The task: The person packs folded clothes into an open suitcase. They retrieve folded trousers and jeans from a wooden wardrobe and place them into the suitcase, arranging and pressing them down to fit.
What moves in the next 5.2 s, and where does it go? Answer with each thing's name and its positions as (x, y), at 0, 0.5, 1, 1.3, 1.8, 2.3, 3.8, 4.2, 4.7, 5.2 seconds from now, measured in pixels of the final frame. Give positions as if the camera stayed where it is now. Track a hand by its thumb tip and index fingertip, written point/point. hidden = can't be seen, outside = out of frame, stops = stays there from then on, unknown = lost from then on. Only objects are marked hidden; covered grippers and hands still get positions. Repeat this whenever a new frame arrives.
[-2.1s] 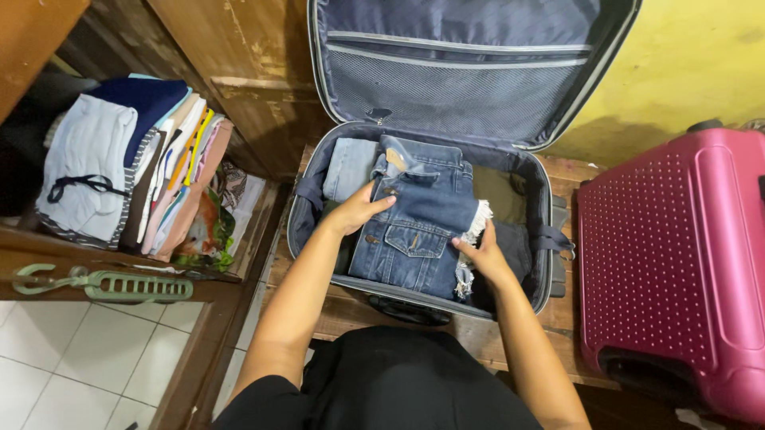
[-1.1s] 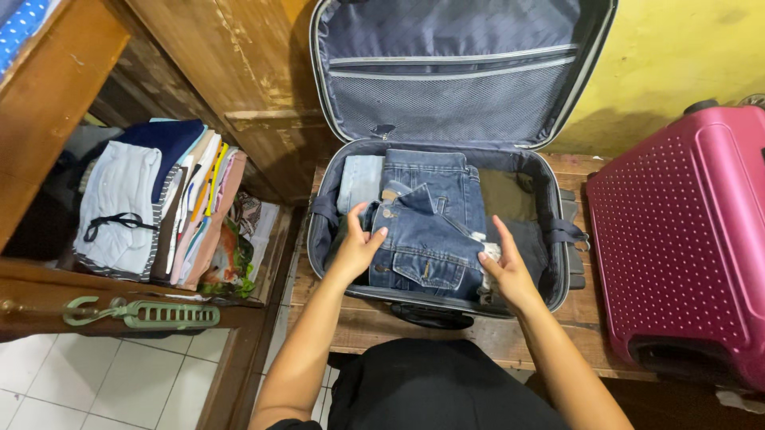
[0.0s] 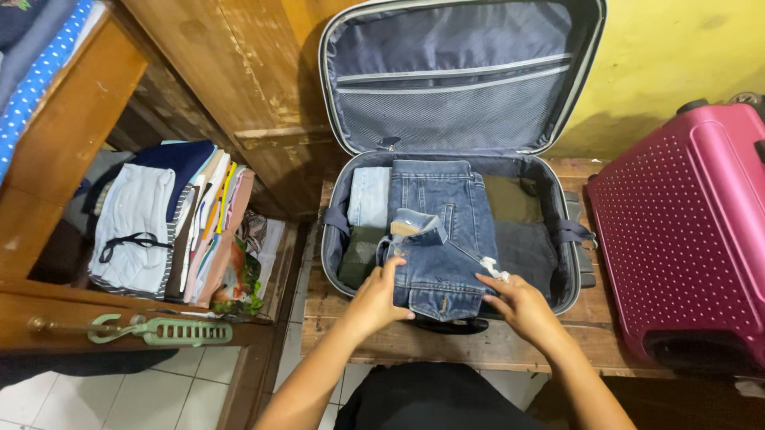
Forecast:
dark denim jacket with white frayed edge: (439, 239) (440, 235) (440, 235) (437, 212) (440, 199) (431, 202) (438, 205) (430, 194) (396, 196) (394, 197)
left hand: (413, 311)/(403, 259) (406, 310)/(408, 278) (413, 242)/(434, 239) (410, 220)/(431, 245) (373, 182)/(399, 198) (396, 198)/(375, 192) (401, 205)/(379, 206) (393, 194)/(382, 190) (361, 194)/(341, 183) (358, 199)/(336, 177)
right hand: (486, 301)/(480, 274) (446, 324)/(429, 272) (454, 317)/(427, 281) (458, 276)/(437, 247) (437, 171)/(427, 159) (412, 169)/(410, 139) (475, 211)/(494, 212) (470, 207)/(476, 204) (432, 215)/(444, 202) (430, 213)/(448, 183)

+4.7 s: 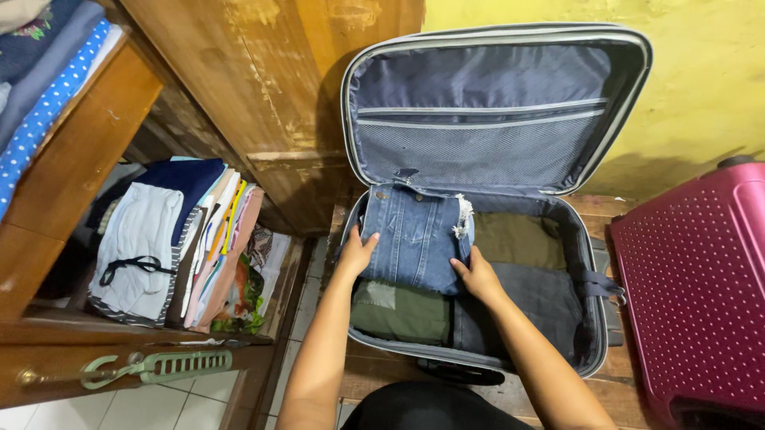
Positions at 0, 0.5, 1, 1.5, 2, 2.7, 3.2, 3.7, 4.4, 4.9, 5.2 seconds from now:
dark denim jacket with white frayed edge: (415, 239) (412, 240) (480, 235) (519, 247) stops
left hand: (378, 235)/(357, 221) (375, 239)/(352, 215) (436, 241)/(419, 210) (488, 249)/(474, 219) (518, 242)/(514, 210) (515, 250)/(508, 224) stops
right hand: (452, 261)/(465, 248) (450, 260)/(470, 229) (523, 262)/(519, 239) (568, 269)/(560, 251) (530, 239)/(538, 214) (516, 245)/(521, 225) (517, 208)/(518, 196) (513, 216)/(511, 206) (519, 204)/(514, 197) stops

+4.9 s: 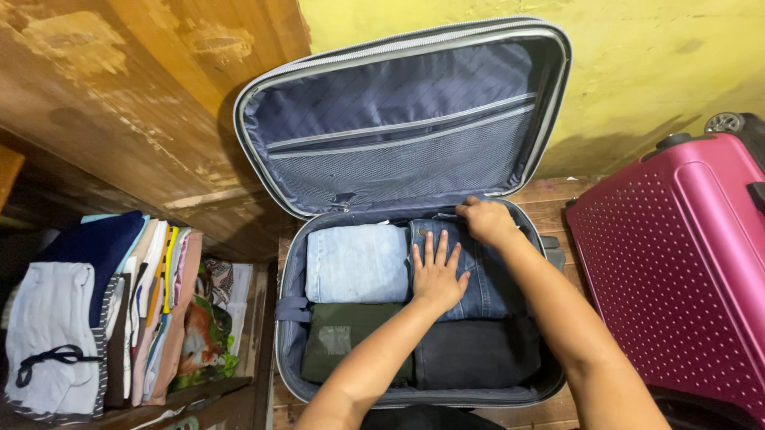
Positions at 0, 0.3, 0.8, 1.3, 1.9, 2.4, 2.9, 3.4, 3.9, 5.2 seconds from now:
left hand: (468, 274)/(457, 243) (468, 274)/(457, 242) (464, 267)/(455, 239) (453, 220)/(455, 217) (456, 223)/(455, 220) (457, 221)/(460, 212) (459, 217)/(454, 211) (460, 215)/(456, 208) (456, 218)/(457, 212) (451, 230)/(452, 224)
right hand: (469, 221)/(458, 213) (469, 219)/(461, 215) (460, 232)/(463, 216) (463, 234)/(467, 220) (468, 229)/(471, 218) (471, 229)/(473, 222) (469, 215)/(471, 209) (462, 225)/(469, 220) (459, 226)/(464, 222) (471, 238)/(464, 230)

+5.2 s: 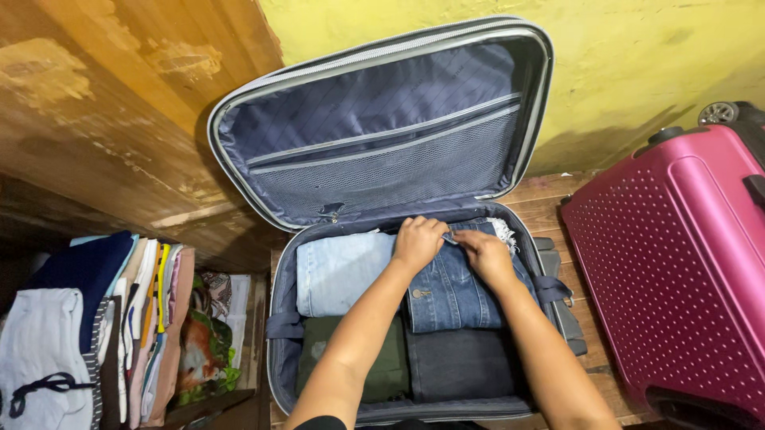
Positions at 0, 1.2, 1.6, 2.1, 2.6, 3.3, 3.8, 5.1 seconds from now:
left hand: (443, 236)/(445, 230) (441, 249)/(444, 236) (446, 256)/(444, 229) (461, 301)/(447, 267) (462, 304)/(447, 267) (457, 299)/(450, 267) (316, 316)/(289, 284) outside
right hand: (463, 244)/(457, 236) (458, 241)/(455, 234) (472, 262)/(460, 240) (466, 295)/(472, 264) (472, 291)/(475, 263) (473, 286)/(480, 258) (327, 302)/(318, 269) outside

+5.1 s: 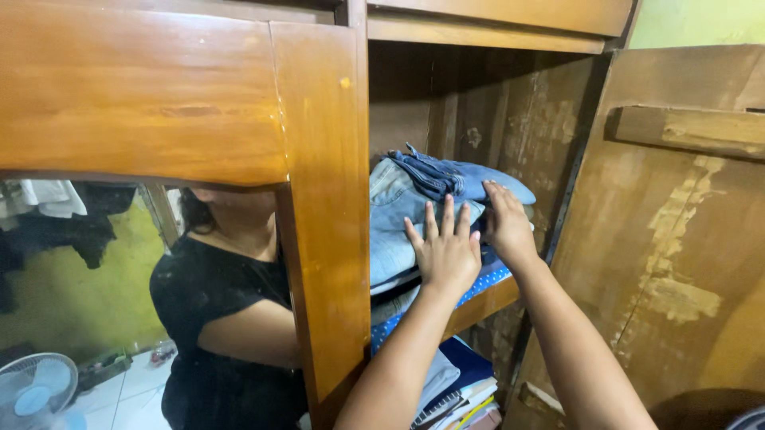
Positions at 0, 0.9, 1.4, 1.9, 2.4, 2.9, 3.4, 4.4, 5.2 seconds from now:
faded blue jeans: (464, 178) (516, 197) outside outside outside outside outside outside outside
left hand: (476, 236)/(464, 205) (490, 241)/(460, 199) outside outside outside outside outside outside outside
right hand: (489, 208)/(488, 182) (608, 217)/(606, 198) outside outside outside outside outside outside outside

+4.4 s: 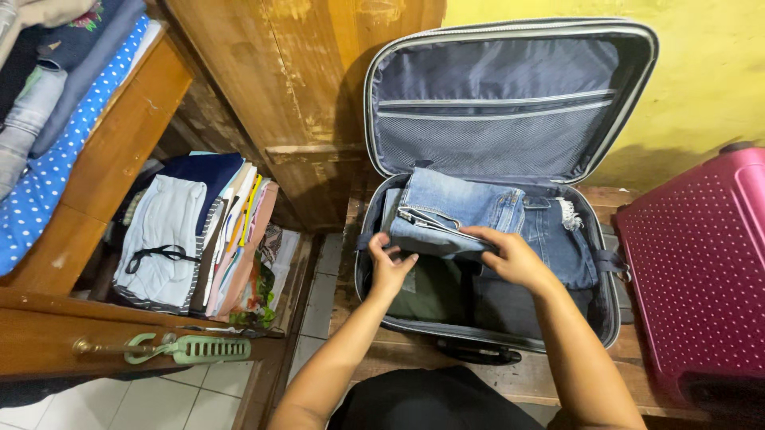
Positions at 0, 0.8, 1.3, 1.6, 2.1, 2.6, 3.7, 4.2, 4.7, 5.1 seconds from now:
faded blue jeans: (457, 215) (462, 251) (459, 247) (454, 245) (449, 272) (448, 268) (446, 228) (447, 228) (447, 222) (444, 207)
left hand: (415, 256)/(389, 236) (391, 268)/(400, 249) (410, 262)/(397, 245) (397, 245)/(395, 233) (395, 293)/(399, 270) (395, 267)/(403, 268) (392, 271)/(408, 244) (417, 244)/(418, 206) (420, 190)/(421, 177) (406, 155)/(400, 142)
right hand: (489, 259)/(465, 230) (523, 283)/(521, 261) (514, 290)/(516, 252) (509, 279)/(513, 267) (508, 300)/(481, 286) (499, 291)/(478, 276) (490, 249)/(484, 220) (475, 219)/(474, 206) (479, 216)/(478, 211) (475, 159)/(472, 148)

